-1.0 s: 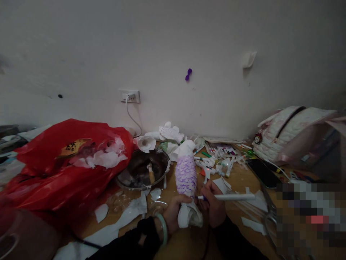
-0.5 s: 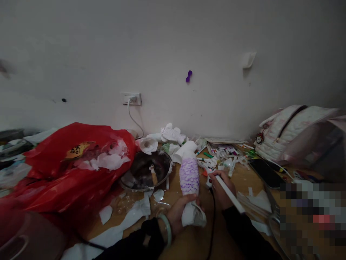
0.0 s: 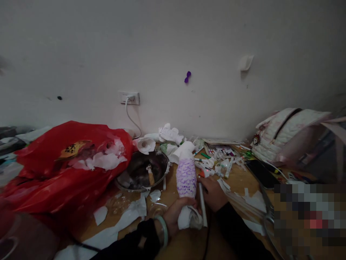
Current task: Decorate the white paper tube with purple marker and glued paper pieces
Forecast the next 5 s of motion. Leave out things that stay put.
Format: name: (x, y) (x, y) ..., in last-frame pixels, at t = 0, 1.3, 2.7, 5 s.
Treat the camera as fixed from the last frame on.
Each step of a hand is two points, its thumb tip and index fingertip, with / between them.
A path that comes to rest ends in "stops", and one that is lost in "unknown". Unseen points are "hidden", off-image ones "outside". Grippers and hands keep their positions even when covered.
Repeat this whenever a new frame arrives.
white-barreled purple marker: (203, 204) (198, 197) (201, 201) (201, 234)
left hand: (194, 201)/(195, 208) (194, 201)/(195, 208) (184, 194)/(186, 203) (190, 189)/(195, 198)
right hand: (200, 187)/(194, 181) (203, 190)/(194, 185) (204, 181)/(197, 180) (191, 203)/(192, 205)

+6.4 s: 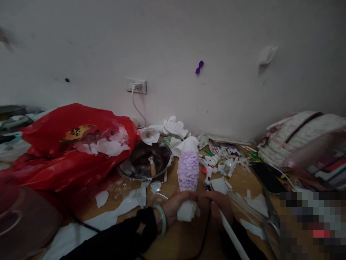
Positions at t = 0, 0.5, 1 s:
white paper tube with purple scale pattern: (188, 175) (193, 184) (203, 190)
white-barreled purple marker: (227, 212) (241, 204) (241, 204)
left hand: (196, 195)/(195, 196) (203, 207)/(201, 195) unknown

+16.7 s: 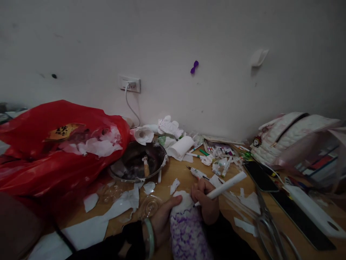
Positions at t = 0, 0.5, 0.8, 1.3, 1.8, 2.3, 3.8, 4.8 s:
white paper tube with purple scale pattern: (188, 234) (189, 235) (190, 236) (188, 239) (188, 239) (188, 236) (175, 186) (185, 179)
white-barreled purple marker: (223, 188) (224, 188) (223, 190) (219, 191) (219, 192) (222, 189) (205, 213) hidden
left hand: (184, 197)/(190, 197) (183, 199)/(188, 192) (181, 200)/(189, 192) (183, 198)/(186, 194) (181, 201)/(184, 195) (180, 202)/(185, 190) (170, 144)/(166, 124) (197, 163)/(181, 140)
right hand: (193, 189)/(203, 199) (194, 192)/(204, 200) (191, 194)/(203, 203) (189, 197)/(201, 206) (188, 194)/(200, 204) (191, 192)/(202, 202) (178, 210)/(185, 186) unknown

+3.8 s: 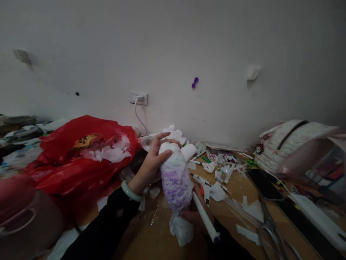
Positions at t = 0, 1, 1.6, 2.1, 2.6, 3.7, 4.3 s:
white paper tube with purple scale pattern: (177, 188) (185, 181) (198, 176) (190, 180) (190, 183) (186, 183) (191, 177)
white-barreled purple marker: (204, 215) hidden (259, 204) (244, 204) (244, 204) (242, 205) (239, 191)
left hand: (172, 151)/(169, 135) (195, 167)/(183, 148) (211, 183)/(201, 139) (206, 185)/(201, 142) (210, 190)/(201, 145) (197, 180)/(209, 150) (200, 179)/(220, 147)

